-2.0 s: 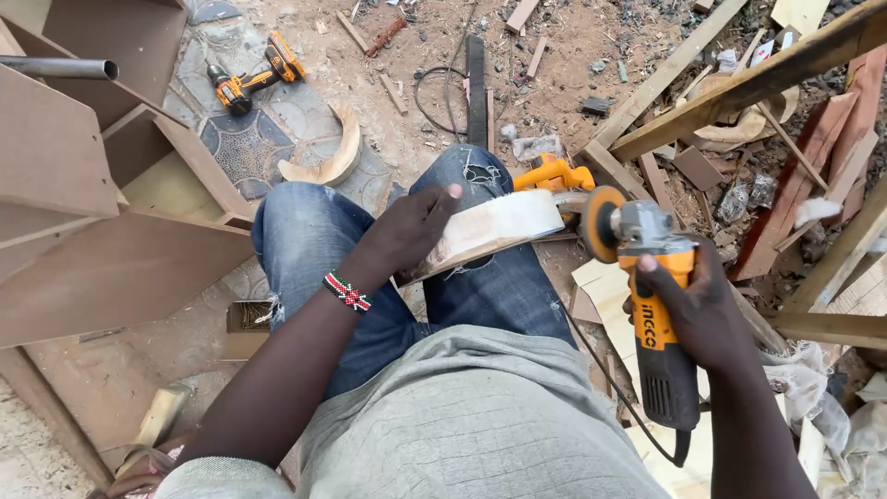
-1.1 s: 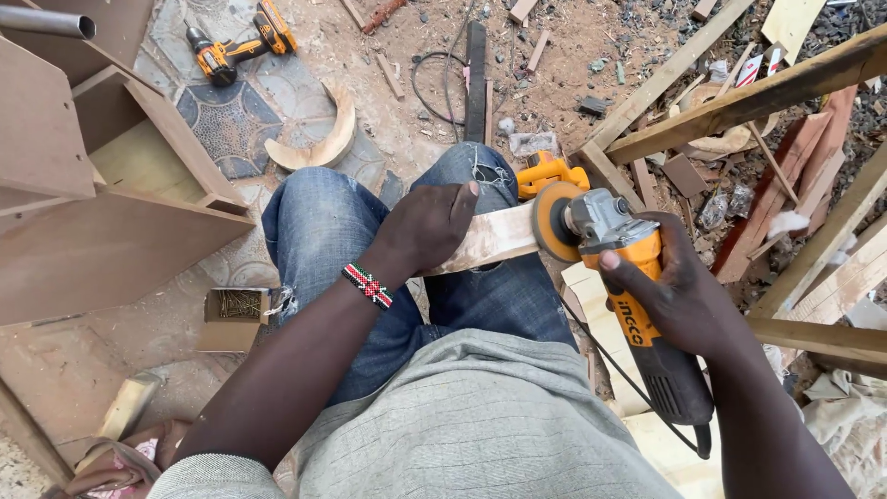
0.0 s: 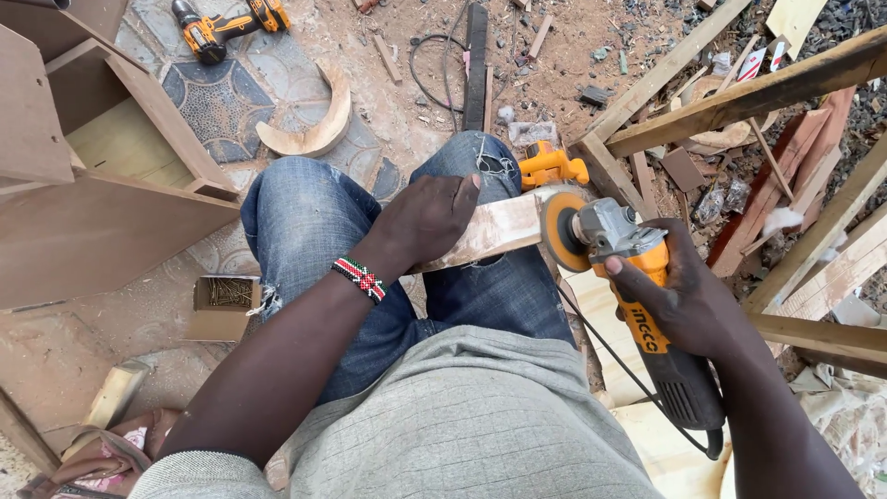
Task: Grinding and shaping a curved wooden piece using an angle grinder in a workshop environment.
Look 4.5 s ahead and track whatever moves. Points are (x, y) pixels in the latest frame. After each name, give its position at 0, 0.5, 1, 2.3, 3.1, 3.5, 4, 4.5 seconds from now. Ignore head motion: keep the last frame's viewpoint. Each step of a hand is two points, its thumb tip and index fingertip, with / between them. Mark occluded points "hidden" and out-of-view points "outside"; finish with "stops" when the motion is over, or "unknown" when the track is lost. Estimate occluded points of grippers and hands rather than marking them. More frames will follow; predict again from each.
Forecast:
orange and black angle grinder: (646, 299) (646, 300) (643, 298) (646, 272) (647, 259) (648, 262) (651, 286) (659, 297)
left hand: (476, 197)/(468, 194) (474, 193)/(460, 204) (473, 192)/(469, 189) (466, 175)/(442, 223) (460, 185)/(444, 217) (463, 183)/(439, 221) stops
right hand: (612, 263)/(636, 238) (614, 265)/(636, 243) (606, 270)/(632, 236) (602, 235)/(634, 226) (609, 221)/(631, 220) (610, 220)/(644, 223) (615, 248)/(636, 232) (624, 255)/(647, 243)

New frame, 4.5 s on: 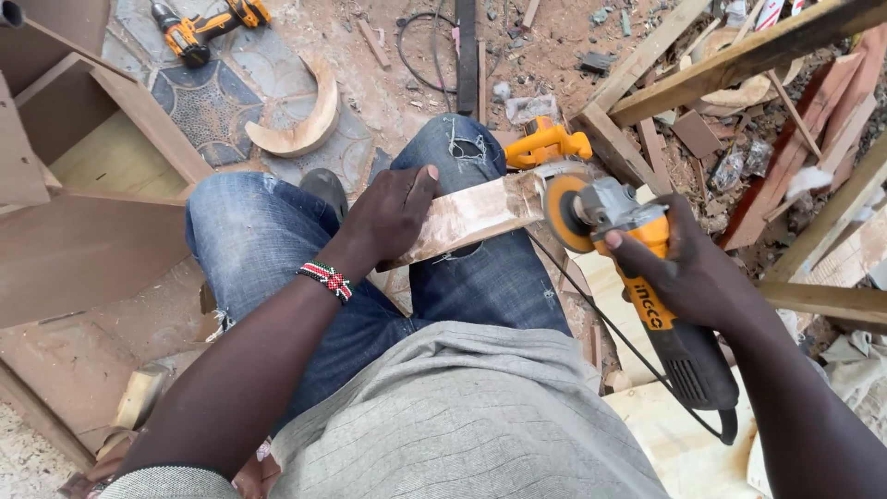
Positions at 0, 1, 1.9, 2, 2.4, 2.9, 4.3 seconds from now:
orange and black angle grinder: (651, 279) (635, 292) (632, 285) (645, 275) (627, 271) (619, 268) (615, 263)
left hand: (433, 168)/(411, 212) (437, 168)/(411, 209) (439, 184)/(426, 204) (436, 173)/(419, 208) (441, 172)/(422, 209) (442, 169)/(422, 210) (445, 177)/(438, 197)
right hand: (611, 237)/(639, 221) (597, 262)/(635, 233) (588, 261)/(621, 227) (608, 237)/(638, 230) (583, 245)/(618, 213) (567, 245)/(609, 204) (560, 245)/(598, 203)

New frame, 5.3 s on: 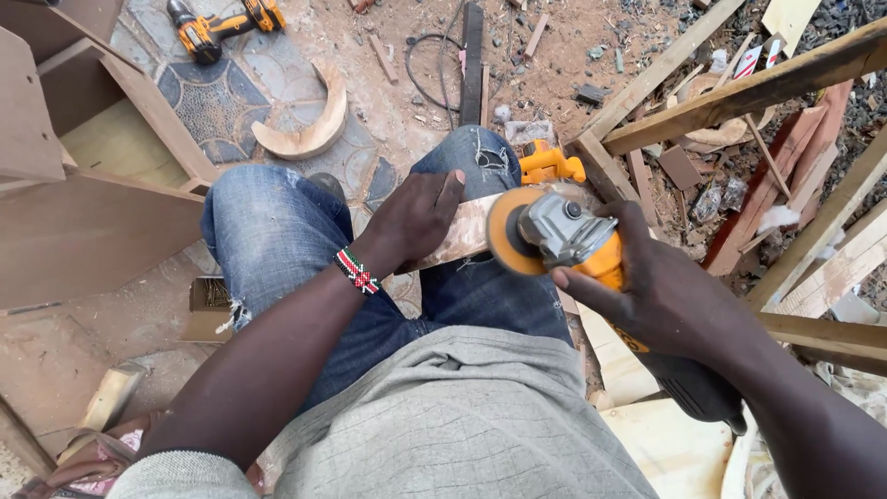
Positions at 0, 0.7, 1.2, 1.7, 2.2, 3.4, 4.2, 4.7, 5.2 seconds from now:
orange and black angle grinder: (618, 297) (635, 271) (613, 270) (602, 273) (614, 282) (631, 263) (695, 288) (659, 274) (640, 255)
curved wooden piece with brown patches: (470, 230) (474, 227) (467, 231) (453, 234) (455, 232) (467, 224) (493, 216) (496, 215) (481, 217)
left hand: (462, 175)/(440, 212) (458, 176)/(438, 215) (461, 170)/(437, 216) (438, 158)/(467, 211) (439, 160)/(458, 214) (434, 168)/(448, 210) (432, 172)/(432, 205) (475, 171)/(431, 202) (448, 176)/(437, 206)
right hand: (559, 280)/(595, 214) (587, 241)/(623, 211) (560, 254)/(588, 191) (544, 257)/(576, 200) (558, 264)/(587, 193) (596, 221)/(620, 218) (712, 242)/(700, 234) (650, 215)/(646, 213) (603, 203)/(630, 203)

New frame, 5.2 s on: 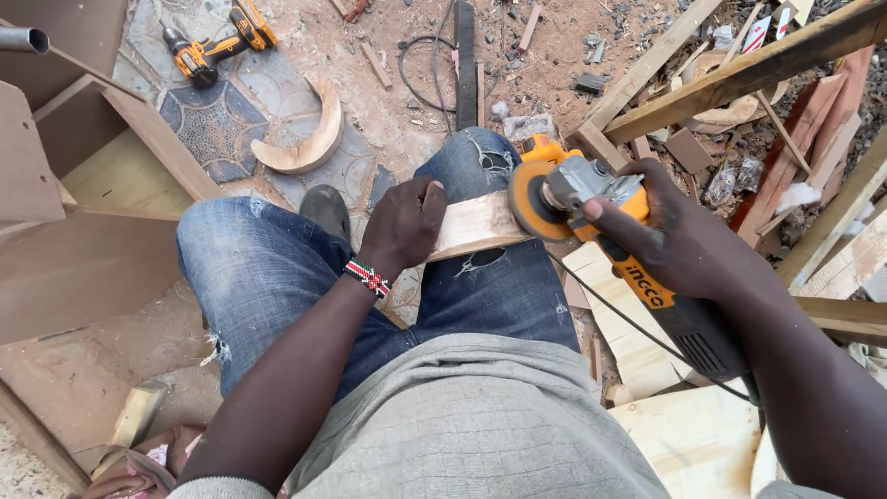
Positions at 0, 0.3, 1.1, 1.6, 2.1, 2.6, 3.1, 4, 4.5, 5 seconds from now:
orange and black angle grinder: (632, 255) (649, 251) (655, 262) (658, 283) (652, 285) (644, 297) (636, 290) (630, 266) (624, 263) (629, 254)
left hand: (436, 185)/(428, 215) (425, 192)/(415, 217) (418, 195)/(409, 217) (419, 196)/(407, 214) (420, 198)/(409, 217) (421, 198)/(408, 215) (424, 198)/(411, 217) stops
right hand: (589, 205)/(620, 201) (618, 191)/(639, 204) (621, 211)/(648, 194) (628, 236)/(644, 226) (617, 242)/(640, 222) (609, 259)/(629, 234) (599, 254)/(622, 226) (571, 243)/(607, 196) (558, 250)/(593, 196) (571, 230)/(602, 191)

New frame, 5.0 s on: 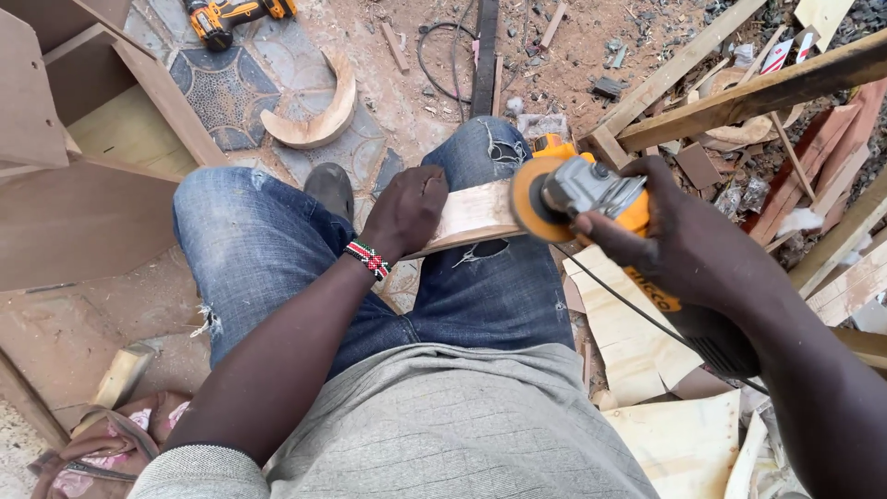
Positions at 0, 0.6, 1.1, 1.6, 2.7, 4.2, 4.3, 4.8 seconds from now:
orange and black angle grinder: (642, 255) (665, 263) (665, 264) (661, 282) (658, 307) (661, 250) (669, 250) (651, 256)
curved wooden piece with brown patches: (475, 213) (493, 209) stops
left hand: (438, 182)/(426, 201) (431, 185)/(422, 204) (427, 188)/(419, 204) (425, 185)/(417, 203) (408, 190)/(416, 205) (451, 165)/(445, 184) stops
right hand: (587, 226)/(620, 190) (643, 196)/(650, 229) (634, 209)/(666, 221) (637, 229)/(655, 218) (682, 251)/(638, 270) (617, 209)/(653, 177) (623, 204)/(657, 183) (601, 214)/(633, 183)

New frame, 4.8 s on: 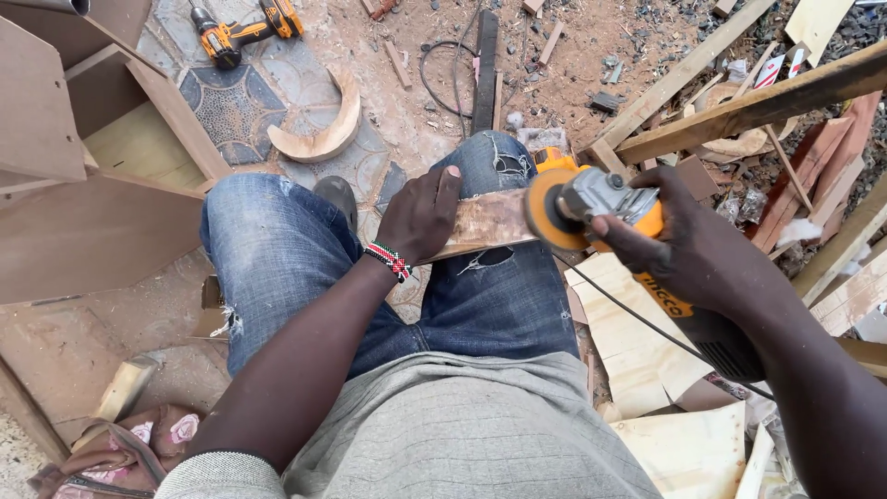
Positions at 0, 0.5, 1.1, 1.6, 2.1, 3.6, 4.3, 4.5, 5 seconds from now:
orange and black angle grinder: (650, 265) (648, 267) (661, 291) (651, 302) (649, 303) (650, 255) (646, 280) (661, 268) (662, 265)
left hand: (452, 177)/(450, 197) (448, 172)/(445, 203) (444, 176)/(437, 209) (441, 177)/(435, 208) (440, 187)/(438, 201) (448, 184)/(448, 197) (444, 184)/(443, 208) (441, 179)/(436, 210) (438, 182)/(434, 209)
right hand: (601, 224)/(631, 194) (597, 233)/(628, 206) (617, 253)/(645, 229) (605, 268)/(635, 238) (607, 270)/(635, 239) (591, 223)/(628, 186) (597, 244)/(623, 216) (621, 223)/(654, 210) (626, 212)/(668, 218)

